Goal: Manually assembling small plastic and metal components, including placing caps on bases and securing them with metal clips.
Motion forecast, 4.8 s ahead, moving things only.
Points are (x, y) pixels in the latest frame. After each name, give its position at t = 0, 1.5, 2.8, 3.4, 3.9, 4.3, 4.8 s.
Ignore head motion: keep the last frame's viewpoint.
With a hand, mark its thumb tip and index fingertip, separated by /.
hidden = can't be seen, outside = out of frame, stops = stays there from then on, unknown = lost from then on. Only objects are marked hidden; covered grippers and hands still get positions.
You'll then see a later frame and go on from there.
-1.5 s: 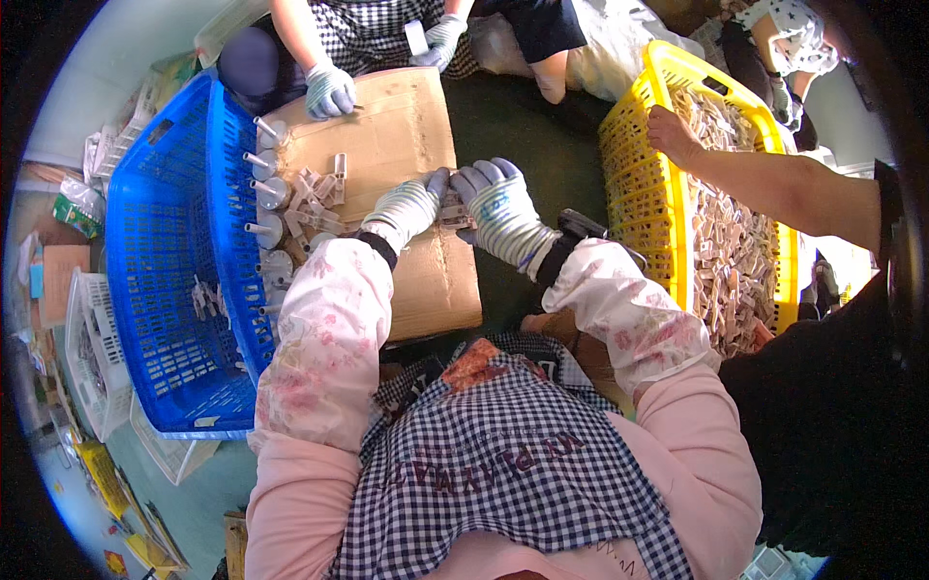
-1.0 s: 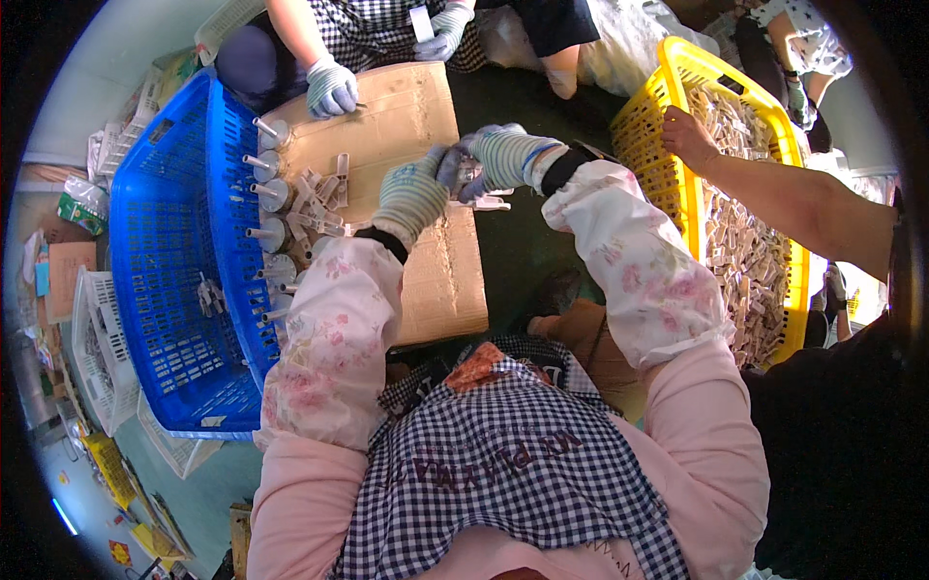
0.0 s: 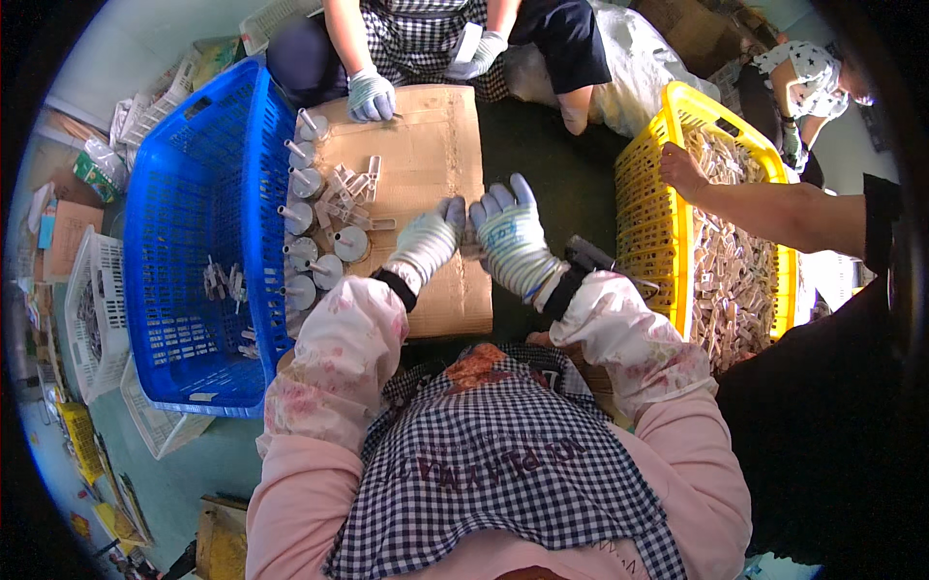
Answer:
round metal base with stem and ring of white clips: (470, 236) (490, 284) (488, 265) (475, 258) (472, 244) (477, 232) (473, 219)
left hand: (459, 200)/(452, 208) (467, 272)/(468, 259) (465, 237)/(456, 242) (475, 239)/(454, 222) (461, 227)/(453, 218) (467, 198)/(462, 206) (460, 197)/(452, 200)
right hand: (481, 232)/(482, 215) (491, 284)/(519, 222) (513, 239)/(536, 234) (480, 279)/(477, 245) (475, 282)/(473, 218) (486, 261)/(487, 215) (472, 248)/(469, 186)

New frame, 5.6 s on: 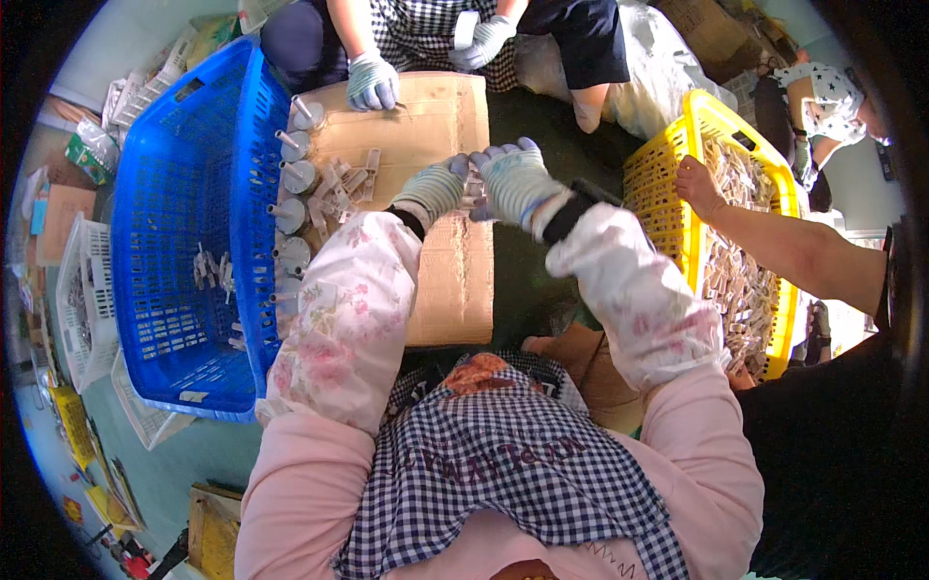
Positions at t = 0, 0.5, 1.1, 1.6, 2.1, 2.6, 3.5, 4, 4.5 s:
round metal base with stem and ring of white clips: (473, 188) (493, 165) (494, 136) (497, 119) (465, 121) (481, 253) (491, 268) (492, 280) (493, 283)
left hand: (469, 173)/(463, 167) (489, 147)/(481, 146) (481, 111)/(476, 120) (496, 98)/(484, 100) (447, 100)/(448, 109) (463, 225)/(456, 228) (476, 249)/(466, 236) (485, 257)/(473, 246) (484, 272)/(469, 256)
right hand: (478, 217)/(480, 166) (491, 190)/(501, 150) (487, 150)/(501, 116) (495, 139)/(507, 106) (483, 139)/(480, 106) (486, 256)/(498, 193) (511, 242)/(530, 211) (510, 252)/(536, 226) (487, 206)/(512, 155)

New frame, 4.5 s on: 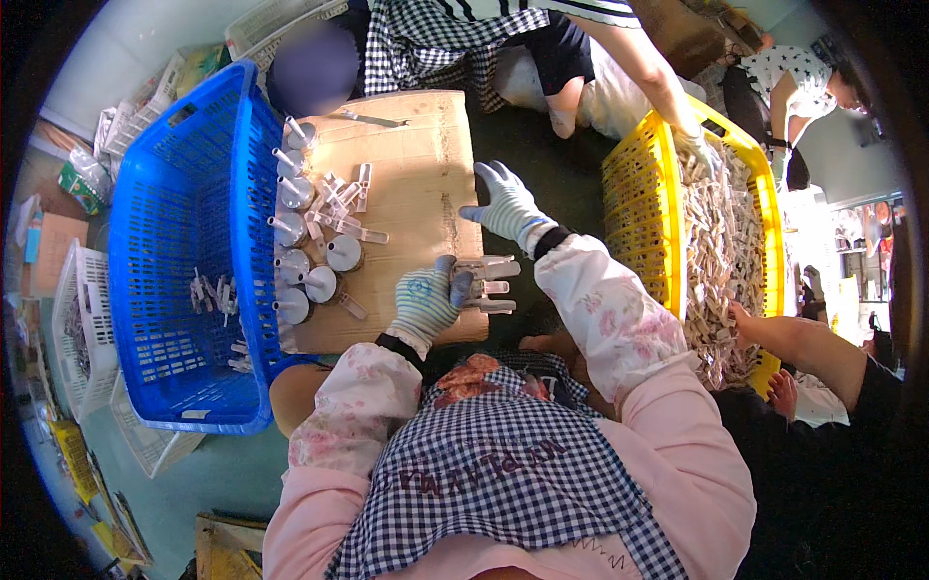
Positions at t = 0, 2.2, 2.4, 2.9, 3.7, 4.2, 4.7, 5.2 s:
round metal base with stem and ring of white clips: (478, 284) (473, 271) (471, 262) (471, 267) (471, 262) (464, 255) stops
left hand: (467, 274)/(451, 261) (457, 274)/(453, 247) (452, 261)/(455, 238) (467, 282)/(472, 245) (467, 281)/(466, 245) (462, 274)/(436, 253) (465, 276)/(433, 251) (471, 278)/(436, 251)
right hand: (463, 212)/(481, 162) (438, 186)/(436, 192) (438, 178)/(435, 183) (431, 166)/(428, 175) (437, 160)/(436, 168) (439, 168)/(439, 176) (438, 197)/(443, 197) (435, 190)/(438, 185)

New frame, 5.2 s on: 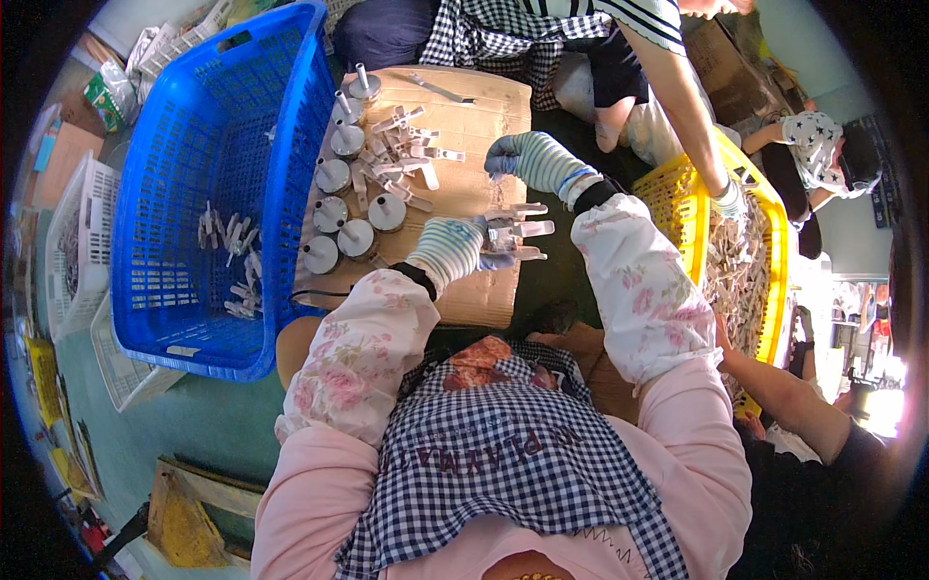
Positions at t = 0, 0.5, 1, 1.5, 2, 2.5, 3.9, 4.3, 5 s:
round metal base with stem and ring of white clips: (501, 235) (501, 238) (497, 240) (544, 255) (570, 213) (547, 157) (466, 173) (474, 163) (477, 147)
left hand: (504, 262)/(473, 229) (499, 252)/(472, 231) (504, 259)/(485, 236) (545, 272)/(511, 251) (543, 234)/(527, 192) (462, 164)/(481, 162) (391, 142)/(455, 125) (409, 126)/(449, 115) (431, 122)/(472, 113)
right hand: (491, 169)/(493, 166) (500, 211)/(503, 204) (509, 250)/(502, 235) (572, 291)/(585, 276) (543, 263)/(548, 197) (509, 188)/(556, 132) (446, 244)/(489, 124) (452, 195)/(492, 118) (485, 170)/(486, 134)

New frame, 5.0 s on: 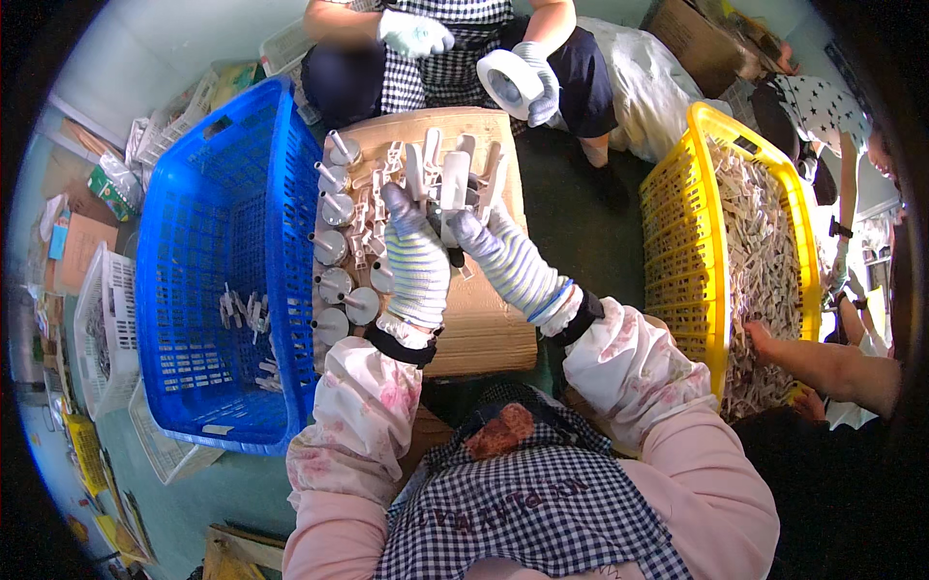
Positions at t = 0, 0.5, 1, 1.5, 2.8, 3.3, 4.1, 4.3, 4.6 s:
round metal base with stem and ring of white clips: (451, 196) (484, 176) (489, 182) (482, 187) (485, 185) (493, 244) (231, 258) (219, 302) hidden
left hand: (393, 182)/(440, 160) (457, 196)/(462, 168) (474, 215)/(447, 164) (465, 227)/(446, 170) (439, 200)/(428, 166) (448, 255)/(445, 195) (186, 252)/(202, 227) (205, 285)/(216, 268) (347, 199)/(356, 192)
right hand: (461, 219)/(461, 178) (547, 150)/(458, 170) (544, 163)/(465, 166) (533, 173)/(462, 174) (527, 179)/(469, 171) (465, 290)/(503, 186) (541, 207)/(530, 168) (571, 206)/(560, 167) (584, 213)/(574, 174)

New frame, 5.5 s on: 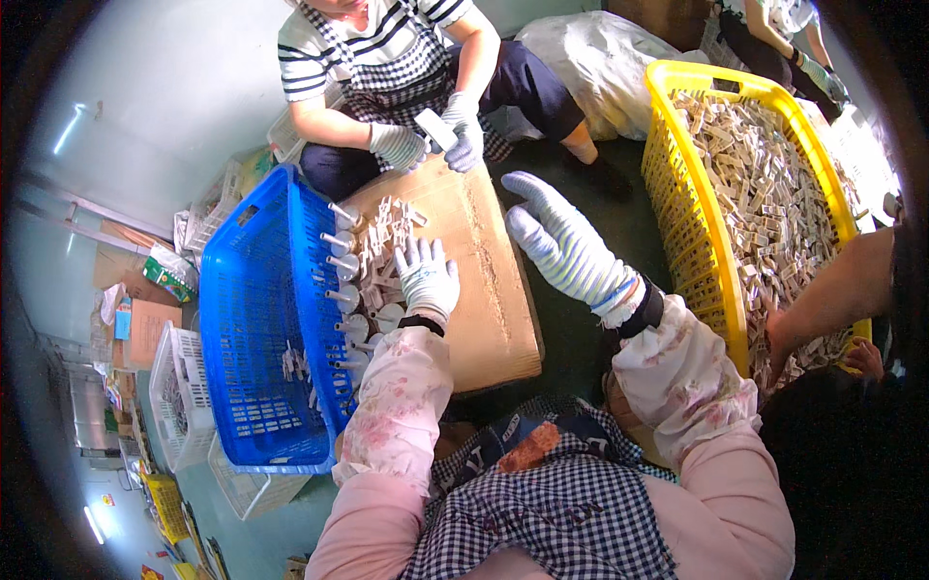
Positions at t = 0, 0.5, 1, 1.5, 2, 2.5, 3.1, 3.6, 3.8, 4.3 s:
left hand: (453, 261)/(434, 239) (433, 200)/(456, 202) (420, 163)/(458, 187) (429, 176)/(445, 196) (367, 228)/(372, 255) (486, 358)/(519, 383) (522, 365)/(538, 375) (533, 355)/(548, 365) stops
right hand: (510, 223)/(512, 186) (532, 182)/(530, 162) (525, 183)/(526, 158) (517, 190)/(518, 166) (532, 182)/(524, 162) (553, 194)/(543, 175) (539, 284)/(535, 268) (458, 316)/(447, 307) (451, 302)/(436, 292) (483, 301)/(481, 292)

